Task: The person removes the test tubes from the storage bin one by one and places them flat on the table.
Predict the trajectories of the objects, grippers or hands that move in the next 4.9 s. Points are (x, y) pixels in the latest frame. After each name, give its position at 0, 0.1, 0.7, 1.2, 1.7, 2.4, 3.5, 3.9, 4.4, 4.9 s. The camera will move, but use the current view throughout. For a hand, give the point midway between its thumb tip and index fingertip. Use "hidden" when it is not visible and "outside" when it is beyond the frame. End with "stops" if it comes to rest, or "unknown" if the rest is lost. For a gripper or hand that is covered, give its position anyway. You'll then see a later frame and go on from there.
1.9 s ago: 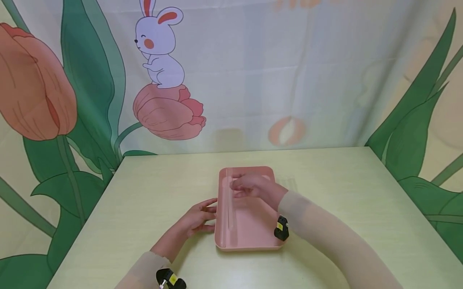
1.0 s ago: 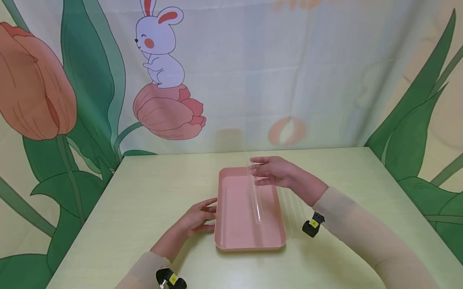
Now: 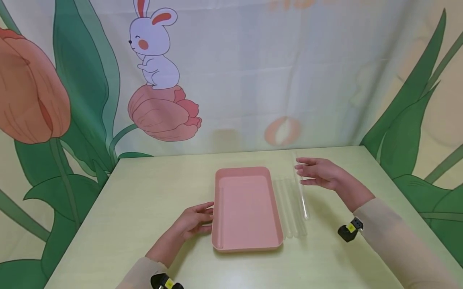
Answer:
clear glass test tube: (300, 186) (305, 187) (305, 188) (307, 195) (308, 199) (305, 201) (301, 201) (295, 196) stops
right hand: (285, 163) (287, 163) (289, 169) (289, 175) (288, 179) (286, 180) (286, 182) (286, 179) (290, 172) (289, 155)

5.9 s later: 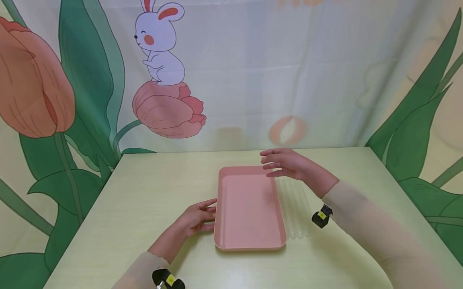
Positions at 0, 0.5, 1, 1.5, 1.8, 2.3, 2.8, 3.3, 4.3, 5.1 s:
clear glass test tube: (224, 215) (224, 215) (224, 215) (224, 215) (224, 215) (224, 215) (223, 215) (224, 214) (225, 206) (237, 200)
right hand: (254, 156) (236, 167) (227, 177) (223, 186) (219, 189) (219, 188) (219, 188) (219, 187) (223, 180) (231, 171)

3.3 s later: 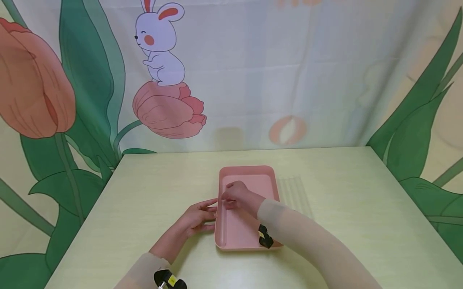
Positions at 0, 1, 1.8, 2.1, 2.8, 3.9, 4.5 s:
clear glass test tube: (224, 214) (226, 206) (237, 200) (250, 196) (287, 188) (318, 186) (319, 194)
right hand: (220, 187) (223, 180) (231, 171) (241, 168) (273, 161) (298, 161) (298, 169)

